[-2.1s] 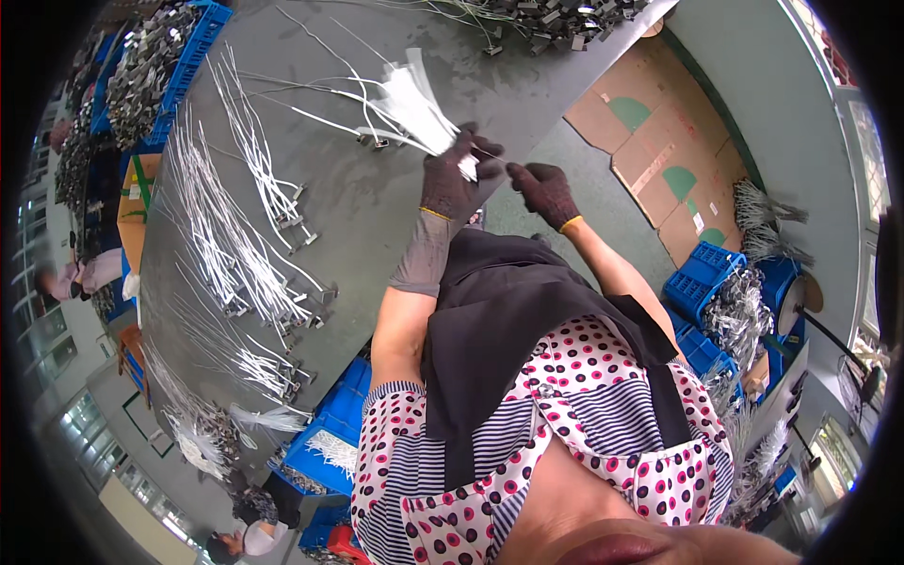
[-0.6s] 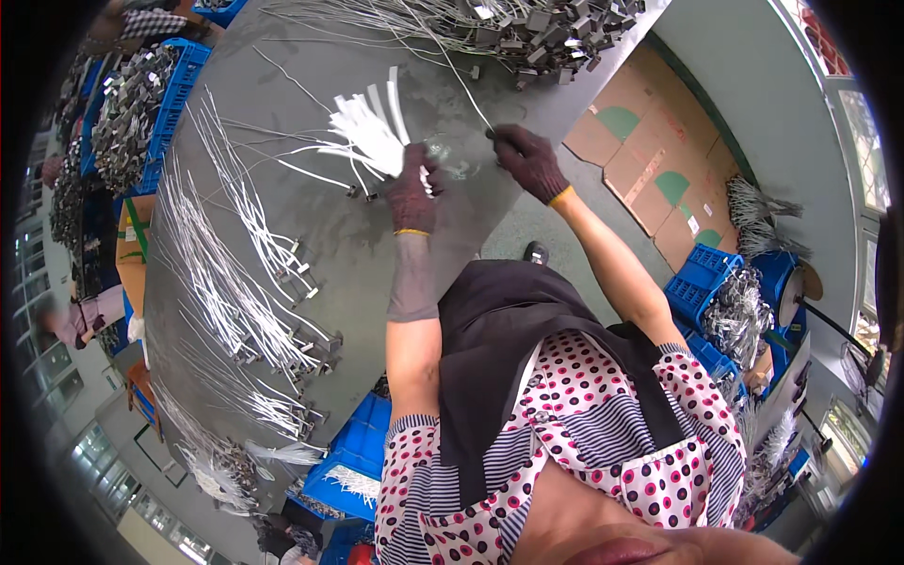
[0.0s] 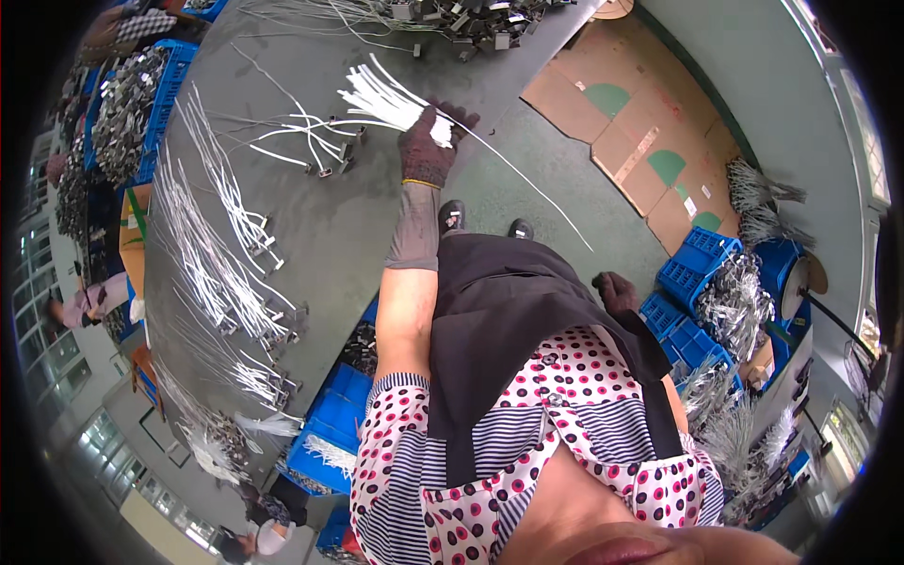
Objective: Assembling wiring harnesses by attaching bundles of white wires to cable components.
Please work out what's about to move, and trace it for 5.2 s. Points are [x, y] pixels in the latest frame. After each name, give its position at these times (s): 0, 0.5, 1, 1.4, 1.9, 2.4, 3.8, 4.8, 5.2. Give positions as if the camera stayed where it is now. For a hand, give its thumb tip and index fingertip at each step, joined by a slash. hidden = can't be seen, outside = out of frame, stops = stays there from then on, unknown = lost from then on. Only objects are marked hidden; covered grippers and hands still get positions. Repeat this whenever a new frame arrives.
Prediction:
bundle of white sleeves: [395, 107] [347, 137] [406, 114] [349, 102] [344, 108] [396, 100] [379, 95] [430, 104] [444, 106]
thin cable with metal connector: [520, 175] [526, 184] [363, 91] [304, 95] hidden hidden hidden hidden hidden
thin cable with metal connector: hidden hidden hidden hidden [372, 58] [483, 175] [324, 71] hidden hidden
thin cable with metal connector: hidden hidden hidden hidden hidden hidden hidden [473, 64] [536, 195]
left hand: [433, 108]/[437, 103] [380, 121]/[386, 116] [452, 131]/[456, 129] [389, 122]/[390, 121] [382, 116]/[389, 117] [431, 107]/[441, 107] [426, 124]/[426, 112] [471, 124]/[474, 122] [489, 119]/[495, 116]
right hand: [601, 278]/[595, 285] [630, 280]/[626, 284] [503, 161]/[501, 162] [383, 90]/[406, 84] [431, 101]/[431, 93] [575, 278]/[575, 282] [407, 88]/[427, 87] [544, 163]/[539, 159] [599, 318]/[599, 316]

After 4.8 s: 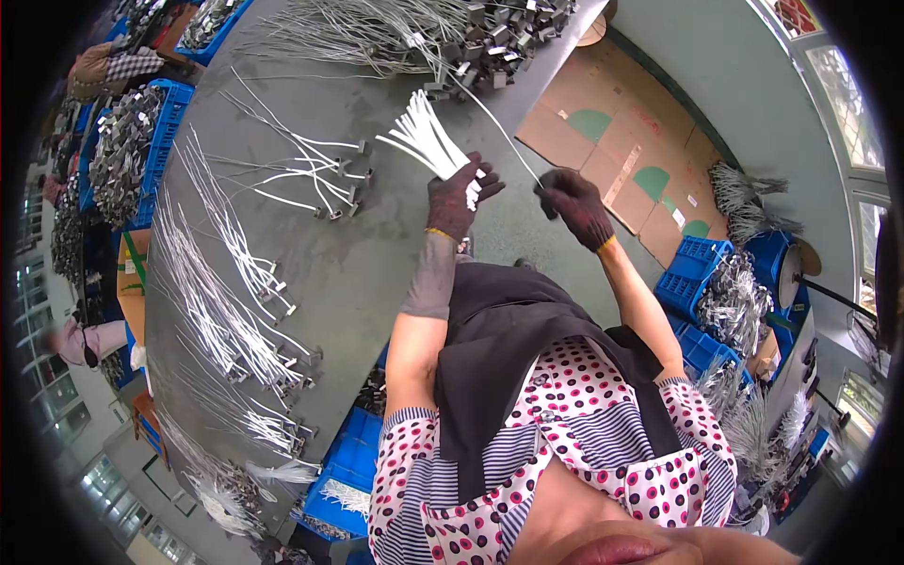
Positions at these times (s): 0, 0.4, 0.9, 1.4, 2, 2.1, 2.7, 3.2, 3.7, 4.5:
bundle of white sleeves: [435, 144] [449, 145] [376, 181] [413, 175] [360, 139] [367, 129] [450, 136] [434, 151] [383, 185] [322, 164]
thin cable with metal connector: [480, 103] [542, 225] [514, 238] [403, 188] [322, 146] [306, 145] [321, 147] hidden hidden hidden
thin cable with metal connector: hidden hidden hidden hidden hidden hidden [485, 100] [548, 230] [519, 225] [415, 184]
left hand: [476, 161]/[477, 159] [492, 156]/[496, 152] [421, 175]/[422, 165] [460, 192]/[463, 189] [406, 154]/[402, 162] [385, 159]/[376, 169] [490, 150]/[492, 149] [479, 155]/[483, 153] [440, 184]/[440, 176] [375, 161]/[384, 155]
right hand: [547, 194]/[541, 190] [607, 336]/[607, 335] [616, 326]/[615, 329] [516, 202]/[511, 192] [464, 85]/[458, 91] [472, 70]/[470, 73] [550, 196]/[546, 188] [619, 334]/[614, 332] [618, 301]/[618, 301] [506, 228]/[500, 227]

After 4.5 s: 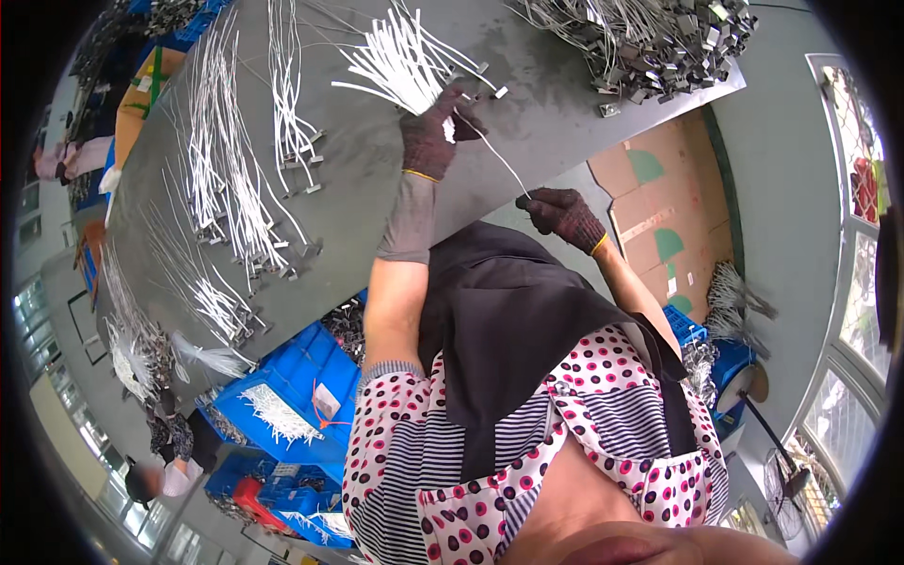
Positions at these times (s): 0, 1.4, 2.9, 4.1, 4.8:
bundle of white sleeves: [403, 73] [417, 198] [621, 116] [515, 84] [536, 93]
bunch of sleeved cables: [438, 49] [325, 48] [352, 77] stops
thin cable with metal connector: hidden hidden [640, 188] [596, 224] [594, 188]
left hand: [452, 93]/[460, 92] [459, 238]/[466, 223] [646, 151]/[647, 154] [555, 111]/[553, 109] [574, 118]/[571, 121]
right hand: [532, 205]/[526, 203] [368, 99]/[366, 71] [611, 296]/[603, 293] [615, 338]/[613, 339] [619, 300]/[613, 304]

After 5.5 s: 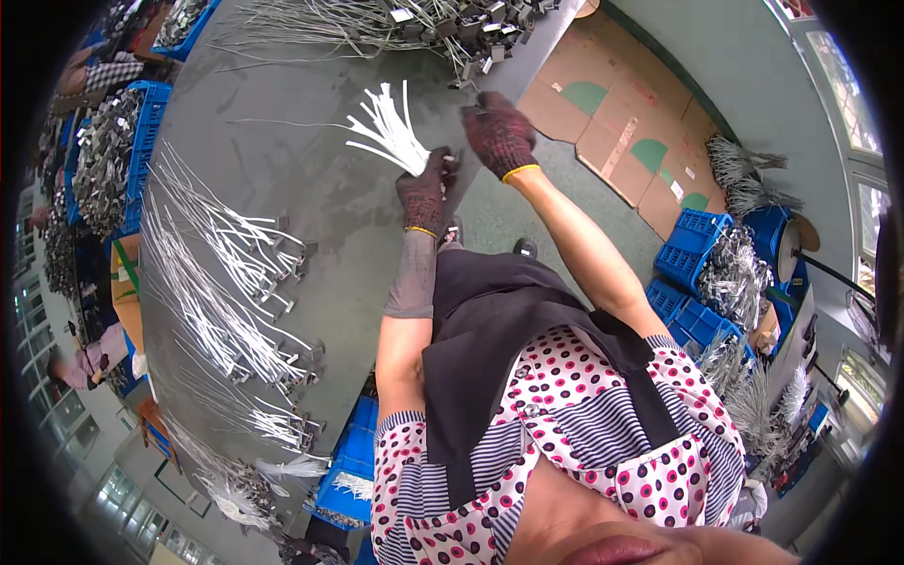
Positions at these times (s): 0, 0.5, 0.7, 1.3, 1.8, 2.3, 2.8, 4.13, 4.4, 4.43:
bundle of white sleeves: [395, 138] [397, 137] [460, 110] [430, 121] [447, 151] [450, 134] [336, 132] [333, 31] [332, 16] [316, 24]
thin cable with metal connector: [346, 127] [319, 125] stops
thin cable with metal connector: hidden [470, 58] [508, 107] [565, 213] [552, 211] [388, 103] [314, 137] [302, 140] stops
thin cable with metal connector: hidden hidden hidden hidden hidden hidden hidden [475, 80] [507, 118] [507, 116]
left hand: [445, 157]/[442, 155] [437, 153]/[438, 158] [498, 134]/[499, 135] [477, 123]/[477, 119] [496, 166]/[498, 159] [506, 173]/[496, 168] [375, 140]/[381, 144] [398, 29]/[397, 35] [363, 36]/[357, 43] [366, 44]/[358, 49]
right hand: [463, 111]/[486, 100] [506, 124]/[500, 108] [550, 180]/[544, 168] [625, 319]/[622, 315] [619, 271]/[612, 266] [480, 121]/[493, 120] [449, 67]/[462, 54] [534, 139]/[537, 136] [612, 224]/[609, 219] [612, 223]/[609, 218]

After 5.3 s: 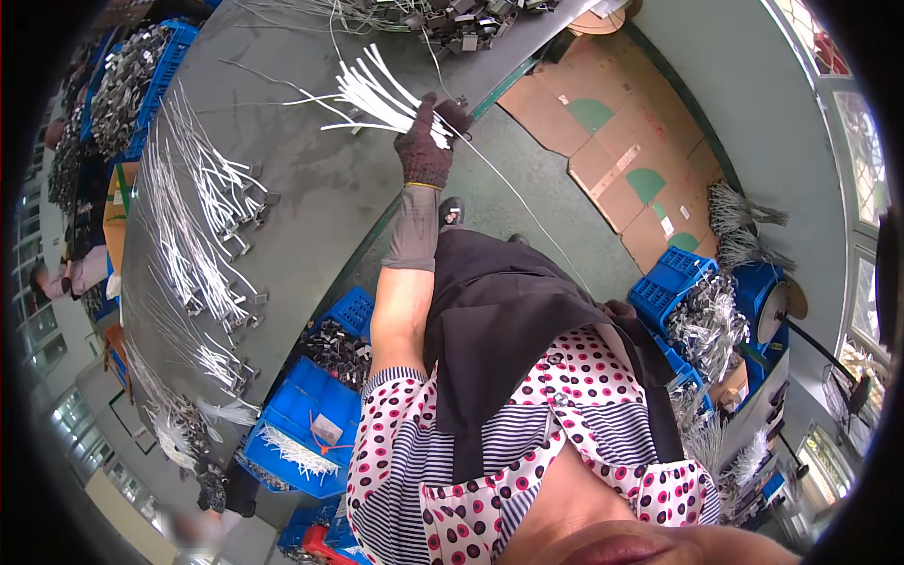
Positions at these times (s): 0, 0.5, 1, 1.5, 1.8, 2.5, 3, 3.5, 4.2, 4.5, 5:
bundle of white sleeves: [386, 100] [363, 113] [338, 119] [325, 141] [291, 132] [320, 111] [429, 85] [336, 99] [272, 158] [303, 137] [337, 112]
thin cable with metal connector: [516, 195] [493, 188] [457, 182] [389, 162] [352, 151] [284, 102] [287, 115] [287, 115] hidden hidden hidden
thin cable with metal connector: [429, 51] [429, 51] [429, 51] [429, 51] [429, 51] [429, 34] [484, 140] [480, 171] [428, 180] [414, 167] [253, 100]
left hand: [439, 108]/[439, 100] [400, 116]/[405, 110] [377, 124]/[387, 119] [373, 134]/[381, 133] [340, 132]/[345, 131] [357, 127]/[361, 134] [470, 105]/[474, 105] [383, 87]/[389, 90] [305, 134]/[312, 132] [342, 132]/[350, 129] [387, 132]/[386, 123]
right hand: [600, 311]/[601, 313] [599, 287]/[601, 288] [600, 269]/[602, 271] [467, 216]/[473, 207] [453, 211]/[455, 201] [451, 85]/[462, 64] [550, 249]/[541, 243] [585, 298]/[583, 300] [580, 265]/[583, 267] [545, 239]/[550, 237] [370, 106]/[400, 94]

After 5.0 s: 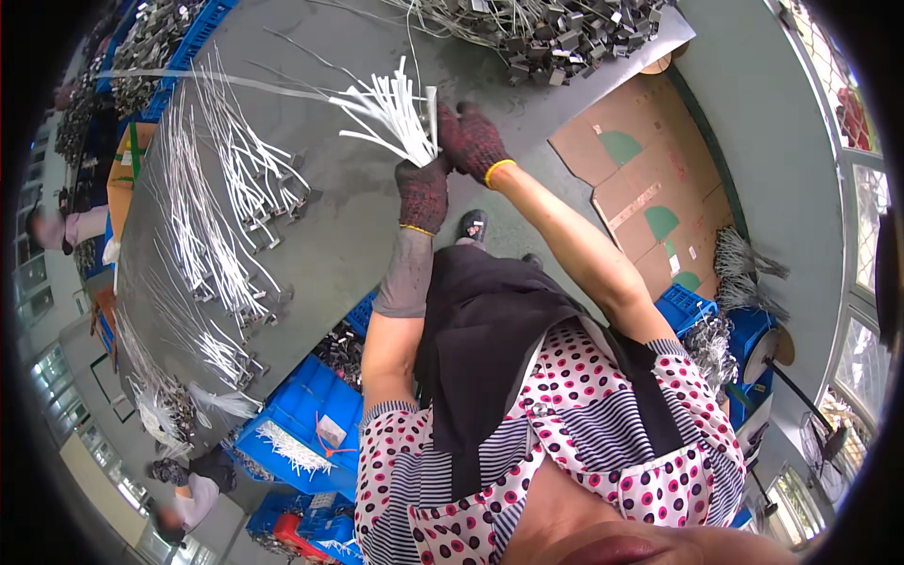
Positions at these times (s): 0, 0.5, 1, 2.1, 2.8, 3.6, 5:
bundle of white sleeves: [400, 123] [341, 115] [365, 108] [461, 113] [383, 110] [378, 118] [310, 105]
thin cable with metal connector: [410, 35] [410, 35] [398, 49] [499, 145] [546, 204] [479, 118] [468, 167]
left hand: [450, 154]/[449, 143] [397, 129]/[393, 117] [406, 136]/[404, 134] [498, 137]/[504, 131] [433, 99]/[441, 97] [429, 111]/[444, 104] [368, 100]/[371, 105]
right hand: [432, 122]/[459, 112] [403, 112]/[403, 110] [397, 103]/[415, 103] [564, 253]/[555, 243] [619, 328]/[621, 332] [548, 157]/[528, 169] [581, 261]/[576, 256]

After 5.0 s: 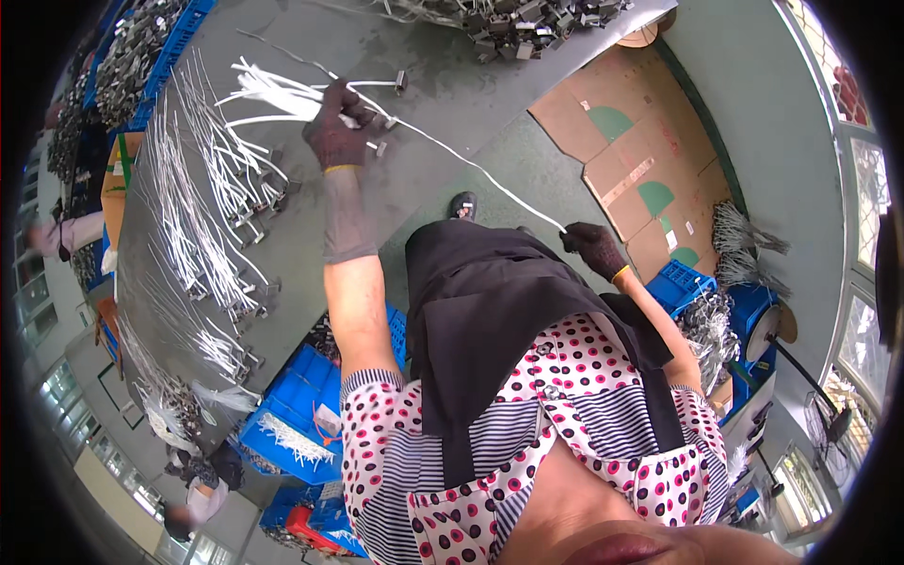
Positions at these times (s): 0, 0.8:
bundle of white sleeves: [284, 96] [319, 112]
thin cable with metal connector: [445, 148] [350, 81]
left hand: [341, 87]/[345, 92] [365, 113]/[371, 112]
right hand: [566, 241]/[562, 236] [510, 20]/[537, 15]

